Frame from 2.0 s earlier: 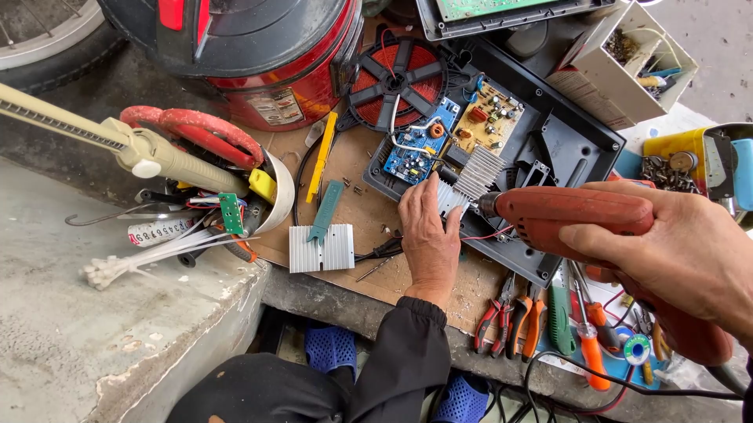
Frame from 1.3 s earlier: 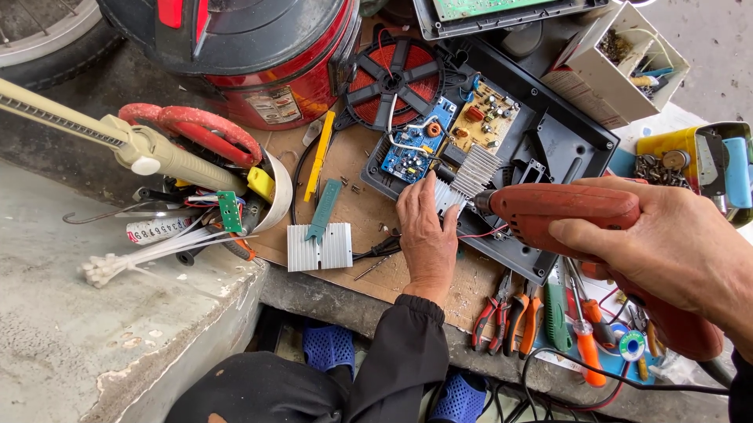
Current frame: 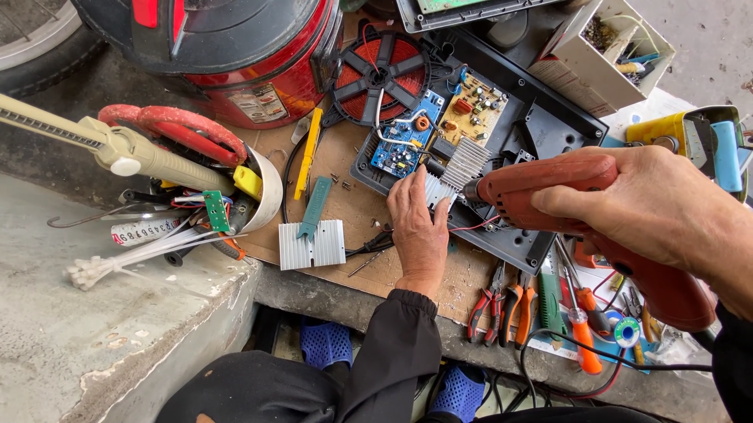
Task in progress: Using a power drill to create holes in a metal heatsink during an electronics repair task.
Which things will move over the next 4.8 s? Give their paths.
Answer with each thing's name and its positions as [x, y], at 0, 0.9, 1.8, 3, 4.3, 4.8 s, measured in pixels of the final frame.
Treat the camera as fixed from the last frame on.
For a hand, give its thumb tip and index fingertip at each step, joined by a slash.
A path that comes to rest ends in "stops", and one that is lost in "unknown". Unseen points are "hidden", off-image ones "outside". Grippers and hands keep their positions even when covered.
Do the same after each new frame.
red power drill: [571, 194] [567, 197] [563, 196] [560, 195] outside [675, 411]
right hand: [541, 191]/[544, 196] [536, 190]/[540, 200] [527, 216]/[536, 196] [532, 212]/[536, 198] outside outside/[701, 420]

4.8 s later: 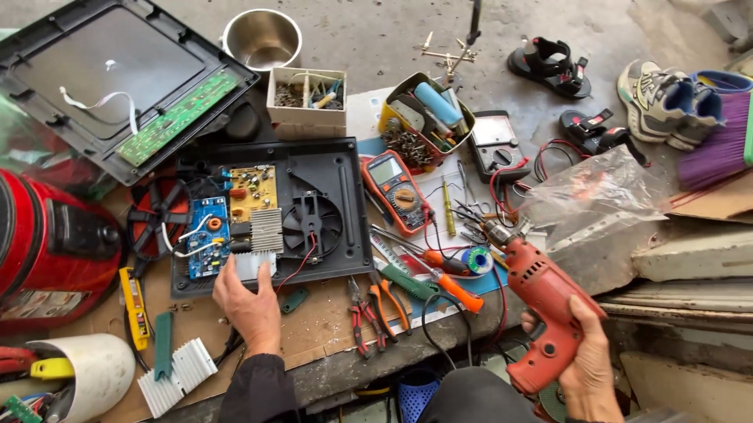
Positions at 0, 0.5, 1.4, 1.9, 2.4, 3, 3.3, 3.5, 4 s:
red power drill: [545, 294] [523, 274] [524, 279] [512, 264] stops
small finned aluminium heatsink: [253, 266] [252, 265] [256, 268] [253, 269] [250, 266] [251, 264] [241, 265] [266, 302] [306, 321]
left hand: [264, 267]/[231, 257] [264, 265]/[232, 257] [256, 273]/[228, 259] [250, 289]/[225, 273] [264, 274]/[225, 266] [266, 268]/[216, 258] [256, 272]/[204, 261] [283, 311]/[229, 299] [262, 282]/[260, 269]
right hand: [572, 299]/[555, 289] [551, 277]/[530, 268] [551, 280]/[549, 304] [545, 232]/[557, 207] [341, 240]/[352, 209] [301, 224]/[312, 201] [301, 229]/[312, 202] [310, 233]/[323, 203] [321, 231]/[334, 200]

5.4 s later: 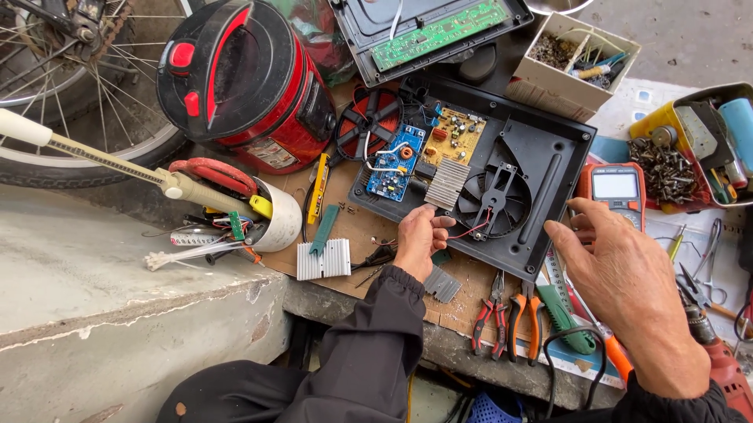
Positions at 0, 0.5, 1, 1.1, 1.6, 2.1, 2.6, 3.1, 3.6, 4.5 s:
right hand: [552, 229]/[569, 208] [544, 240]/[562, 221] [522, 254]/[538, 232] [510, 264]/[520, 242] [491, 272]/[506, 261] [485, 280]/[503, 270] [478, 281]/[498, 271] [473, 290]/[491, 278] [462, 289]/[479, 277] [469, 297]/[483, 285]

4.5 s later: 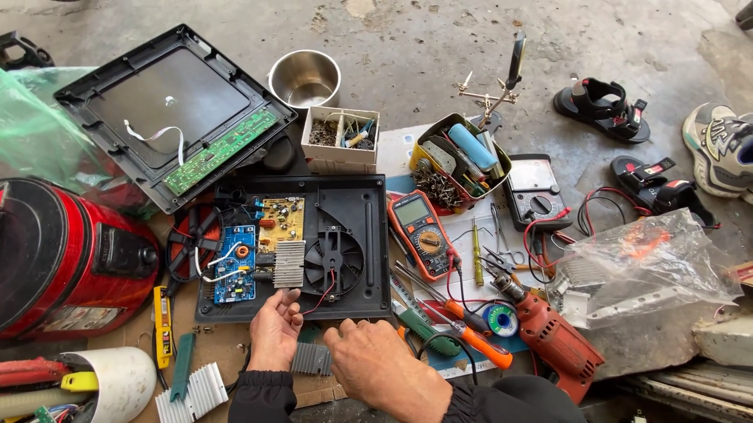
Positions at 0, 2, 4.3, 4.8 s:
small round metal disc: [422, 166] [413, 159] [417, 157] [402, 163]
left hand: [282, 292]/[285, 292] [431, 167]/[419, 160] [425, 153]/[409, 156] [423, 161]/[414, 157]

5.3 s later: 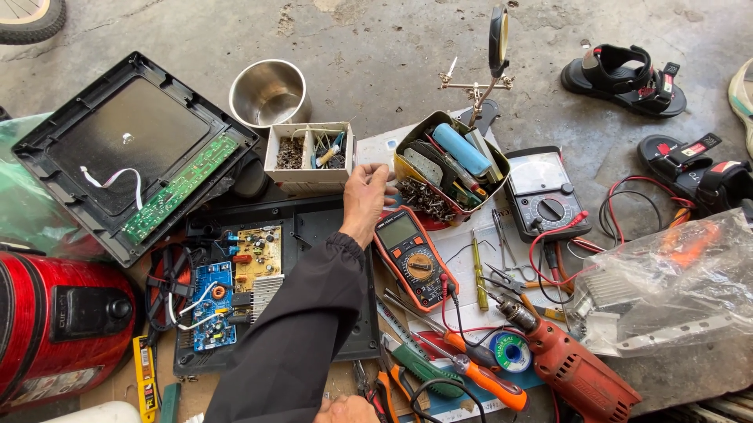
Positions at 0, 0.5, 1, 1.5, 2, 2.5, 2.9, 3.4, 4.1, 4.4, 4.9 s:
small round metal disc: [374, 176] [332, 236] [224, 417] [206, 387] [247, 340] [264, 335] [269, 334] [268, 332] [267, 332] [265, 334] [251, 344]
left hand: [386, 166]/[386, 169] [323, 229]/[338, 211] [212, 413]/[224, 396] [208, 387]/[207, 376] [244, 341]/[242, 336] [271, 335]/[259, 330] [278, 336]/[262, 333] [278, 335]/[263, 332] [278, 333]/[263, 332] [276, 334]/[261, 334] [257, 345]/[245, 333]
right hand: [332, 402]/[342, 409] outside/[322, 422] outside/[330, 413] outside/[334, 411] outside/[332, 403] outside/[334, 402] outside/[331, 405] outside/[333, 404] outside/[325, 391] stops

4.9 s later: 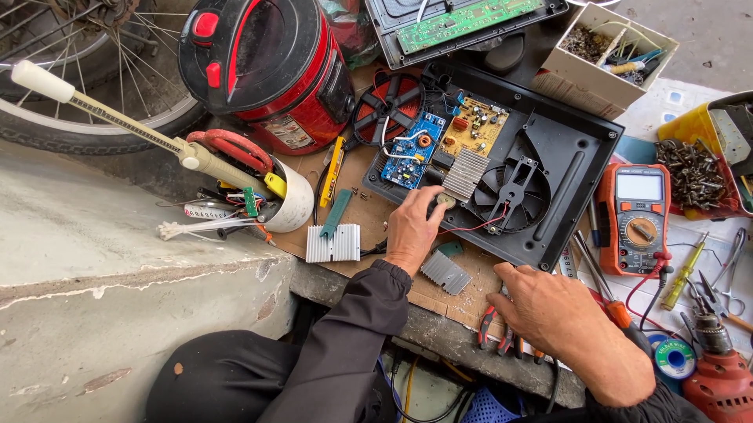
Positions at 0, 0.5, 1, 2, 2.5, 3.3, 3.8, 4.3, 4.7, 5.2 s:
small finned aluminium heatsink: [445, 273] [445, 273] [445, 273] [445, 273] [448, 271] [458, 272] [422, 193] [436, 195] [437, 194] [411, 185]
left hand: [446, 205]/[440, 189] [428, 215]/[448, 196] [429, 214]/[449, 196] [403, 203]/[403, 193] [461, 298]/[427, 253] [461, 293]/[446, 264] [421, 198]/[393, 175] [438, 198]/[414, 189] [439, 194]/[416, 183] [409, 186]/[401, 182]
right hand: [489, 298]/[503, 275] [490, 297]/[502, 274] [491, 298]/[507, 282] [522, 286]/[539, 260] unknown

